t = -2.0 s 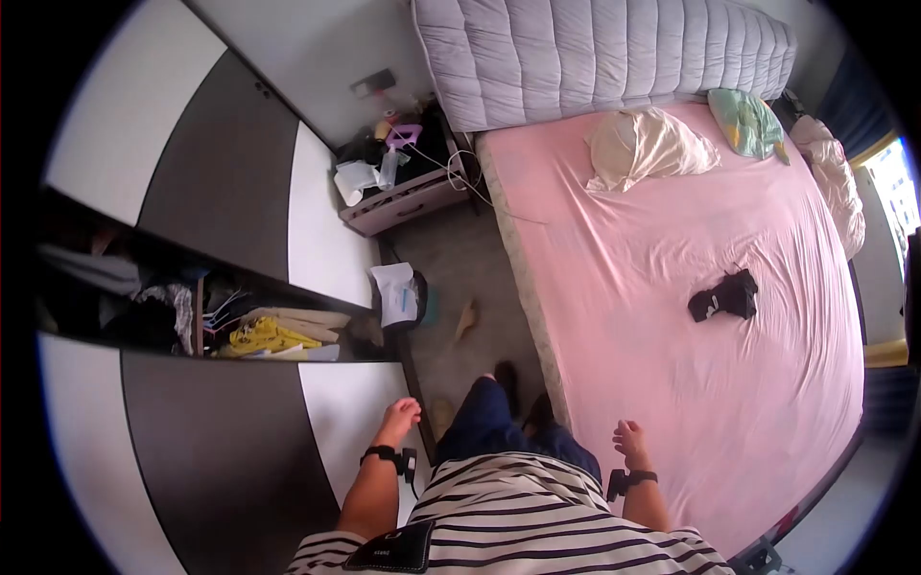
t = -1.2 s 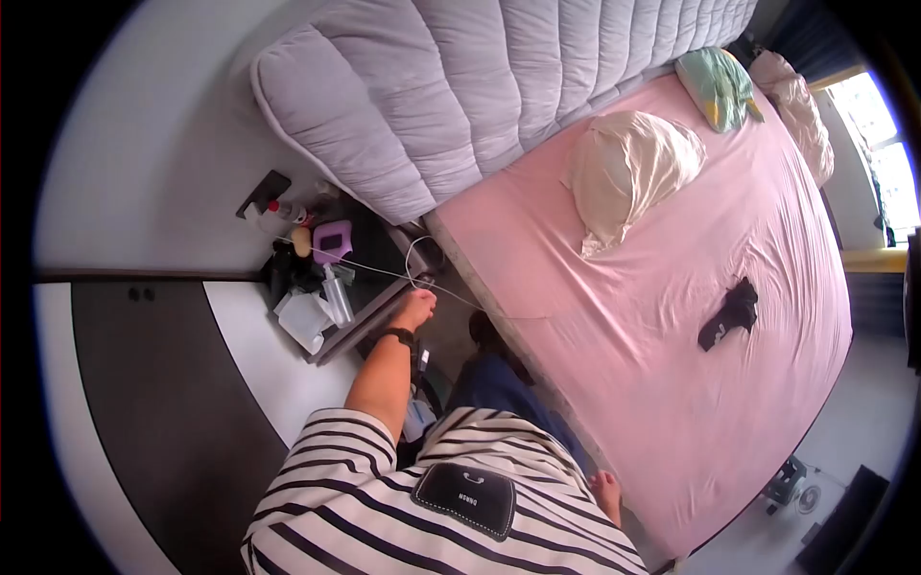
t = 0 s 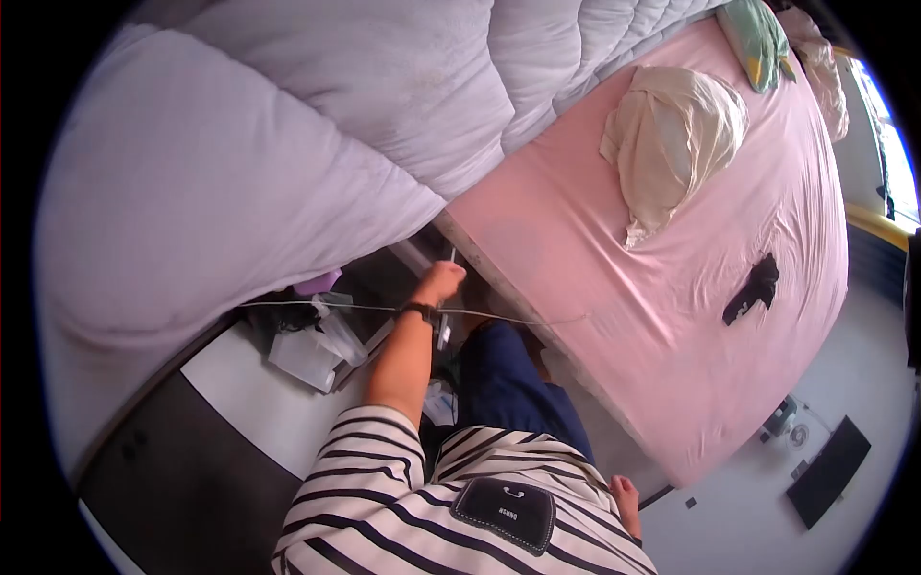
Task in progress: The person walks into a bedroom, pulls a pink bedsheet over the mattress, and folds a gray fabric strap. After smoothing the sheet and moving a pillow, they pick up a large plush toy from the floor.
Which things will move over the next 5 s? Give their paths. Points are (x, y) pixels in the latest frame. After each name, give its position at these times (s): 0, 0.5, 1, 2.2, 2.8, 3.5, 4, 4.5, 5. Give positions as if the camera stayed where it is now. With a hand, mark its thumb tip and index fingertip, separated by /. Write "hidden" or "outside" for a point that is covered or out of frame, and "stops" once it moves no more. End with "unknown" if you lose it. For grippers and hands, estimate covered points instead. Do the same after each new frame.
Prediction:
white coiled cable: (453, 257) (396, 358) (218, 469) (273, 318) (273, 318) (273, 318) (273, 318) hidden hidden
pink bedsheet: (676, 273) (676, 273) (676, 273) (676, 273) (676, 273) (676, 273) (676, 273) (628, 271) (613, 284)
left hand: (463, 271)/(461, 273) (375, 397)/(367, 381) (215, 540)/(196, 526) (238, 373)/(227, 370) (459, 310)/(458, 302) (478, 316)/(474, 310) (480, 292)/(471, 282) (460, 212)/(436, 215) (442, 199)/(432, 199)
right hand: (617, 476)/(614, 477) (643, 435)/(639, 436) (649, 424)/(643, 423) (639, 430)/(631, 432) outside (785, 538)/(759, 541) (622, 400)/(614, 403) (595, 380)/(580, 383) (586, 378)/(580, 372)

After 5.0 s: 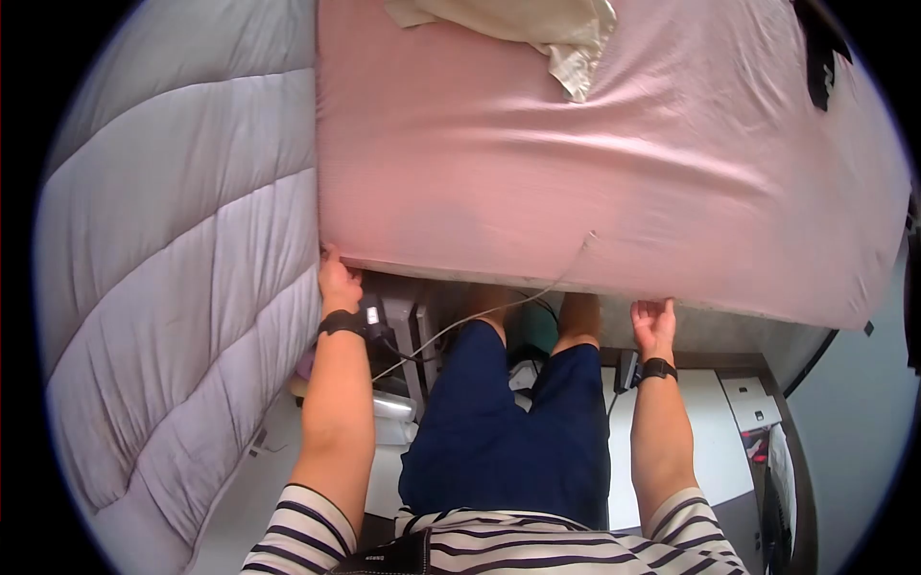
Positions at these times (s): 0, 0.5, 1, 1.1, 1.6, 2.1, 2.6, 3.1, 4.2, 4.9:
pink bedsheet: (619, 151) (632, 144) (669, 46) (675, 42) (709, 41) (714, 40) (717, 55) (720, 60) (652, 69) (652, 78)
left hand: (331, 244)/(333, 244) (353, 241)/(362, 253) (352, 255)/(360, 258) (346, 261)/(357, 261) (345, 239)/(363, 249) (354, 254)/(350, 266) (356, 272)/(359, 278) (350, 262)/(346, 260) (321, 251)/(314, 238) (334, 259)/(331, 258)
right hand: (671, 295)/(658, 291) (690, 285)/(676, 291) (685, 289)/(678, 295) (688, 293)/(683, 297) (700, 282)/(678, 285) (689, 290)/(668, 302) (658, 315)/(641, 329) (680, 303)/(672, 302) (696, 305)/(691, 308) (691, 304)/(685, 309)

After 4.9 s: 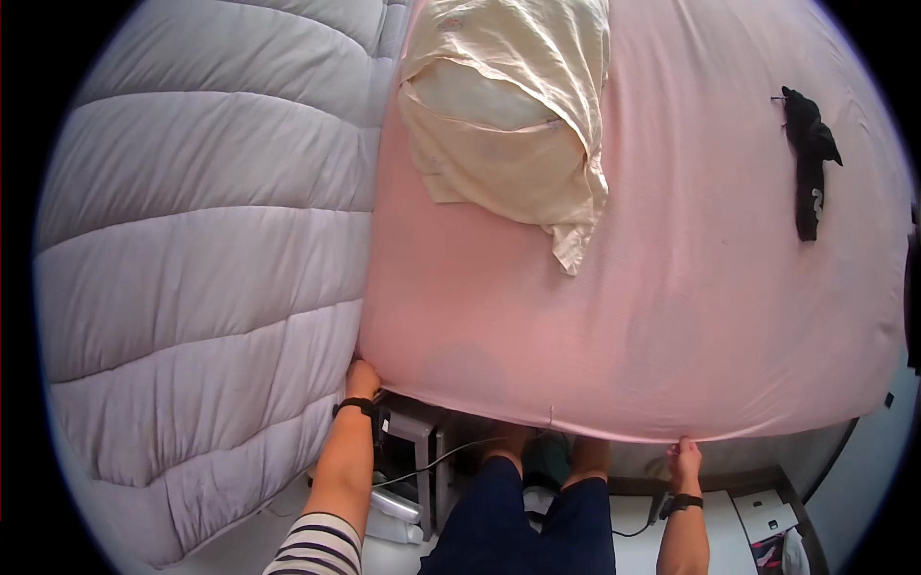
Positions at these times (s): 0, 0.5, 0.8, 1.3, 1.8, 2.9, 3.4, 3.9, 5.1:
pink bedsheet: (655, 230) (655, 232) (655, 236) (663, 230) (659, 195) (497, 180) (511, 148) (520, 129) (738, 199)
cream pillow: (507, 112) (507, 112) (507, 112) (507, 112) (507, 112) (656, 150) (635, 160) (614, 155) (596, 141)
left hand: (371, 374)/(369, 372) (363, 338)/(383, 337) (363, 344)/(380, 343) (369, 362)/(387, 365) (389, 294)/(380, 280) (391, 110)/(369, 106) (388, 100)/(369, 100) (374, 85)/(370, 94) (365, 98)/(352, 105)
right hand: (684, 434)/(678, 440) (675, 441)/(672, 446) (667, 446)/(663, 452) (779, 474)/(777, 479) (871, 198)/(864, 192) (738, 178)/(726, 183) (726, 176)/(721, 183) (723, 176)/(718, 180) (707, 157)/(709, 170)

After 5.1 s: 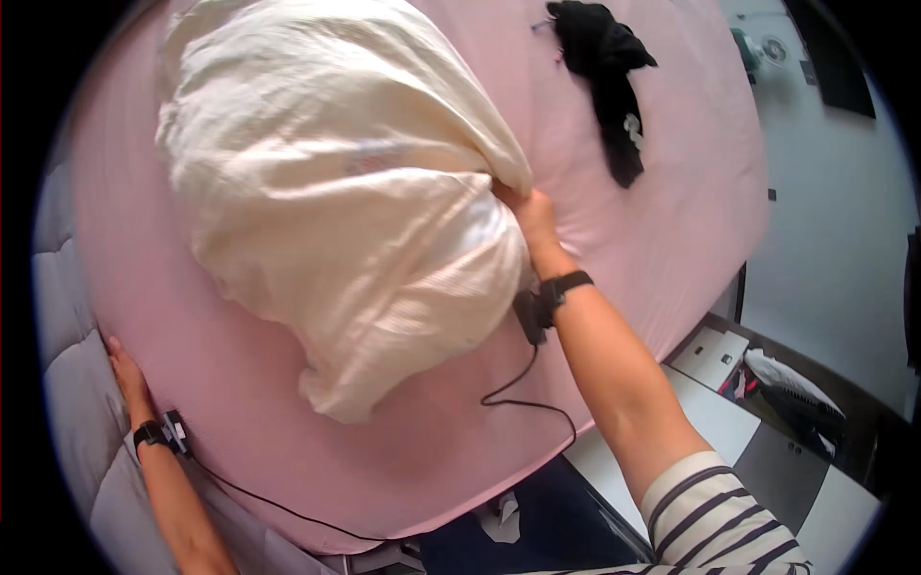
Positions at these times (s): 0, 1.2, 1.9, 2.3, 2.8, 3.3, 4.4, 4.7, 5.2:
pink bedsheet: (547, 187) (460, 83) (460, 83) (460, 83) (460, 83) (460, 83) (460, 83) (639, 197) (631, 210)
cream pillow: (345, 194) (298, 492) (232, 374) stops
right hand: (492, 181)/(498, 186) (619, 498)/(610, 479) (619, 570)/(614, 571) (713, 474)/(707, 473) (745, 438)/(741, 437) (749, 421)/(749, 423) (753, 270)/(748, 268) (739, 266)/(734, 268) (737, 270)/(737, 271)

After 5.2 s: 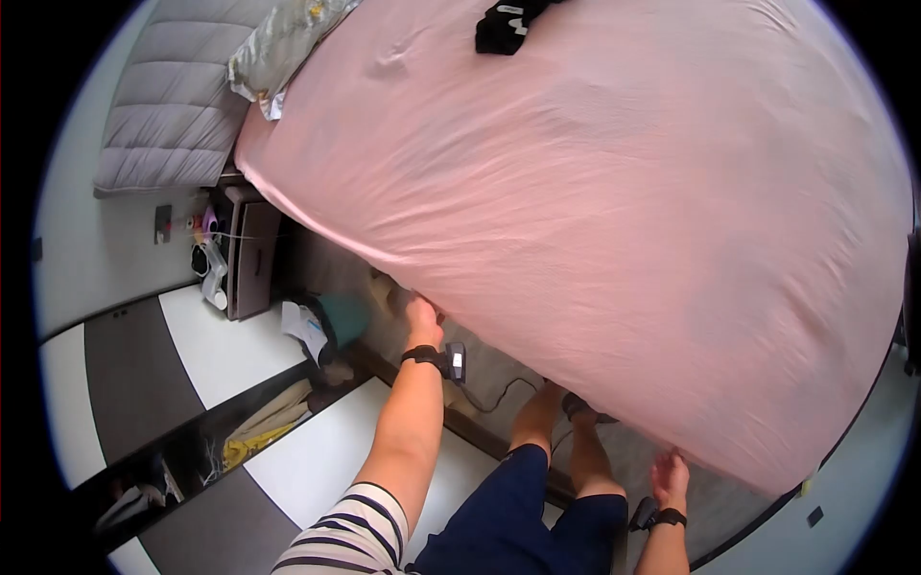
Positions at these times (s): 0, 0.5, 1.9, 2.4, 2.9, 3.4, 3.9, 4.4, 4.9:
pink bedsheet: (604, 216) (592, 214) (822, 270) stops
left hand: (418, 286)/(431, 286) (436, 305)/(441, 312) (761, 304)/(762, 263) (772, 478)/(795, 451) (778, 473)/(796, 440) (808, 463)/(802, 447) (759, 540)/(752, 538) (760, 537)/(754, 537) (769, 529)/(764, 525)
right hand: (674, 451)/(672, 453) (671, 446)/(671, 446) outside outside outside (786, 547)/(782, 548) (810, 491)/(802, 490) (810, 484)/(807, 483) (849, 512)/(846, 511)

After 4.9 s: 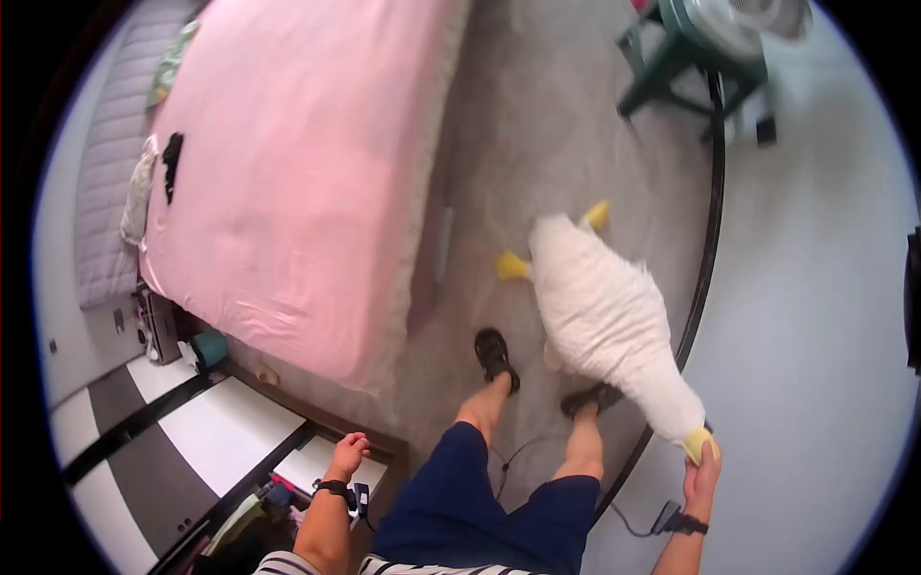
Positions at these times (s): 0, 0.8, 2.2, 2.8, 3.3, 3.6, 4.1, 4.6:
white plush goose: (602, 316) outside hidden hidden hidden hidden hidden hidden
left hand: (365, 440)/(366, 435) (313, 322)/(312, 323) outside unknown

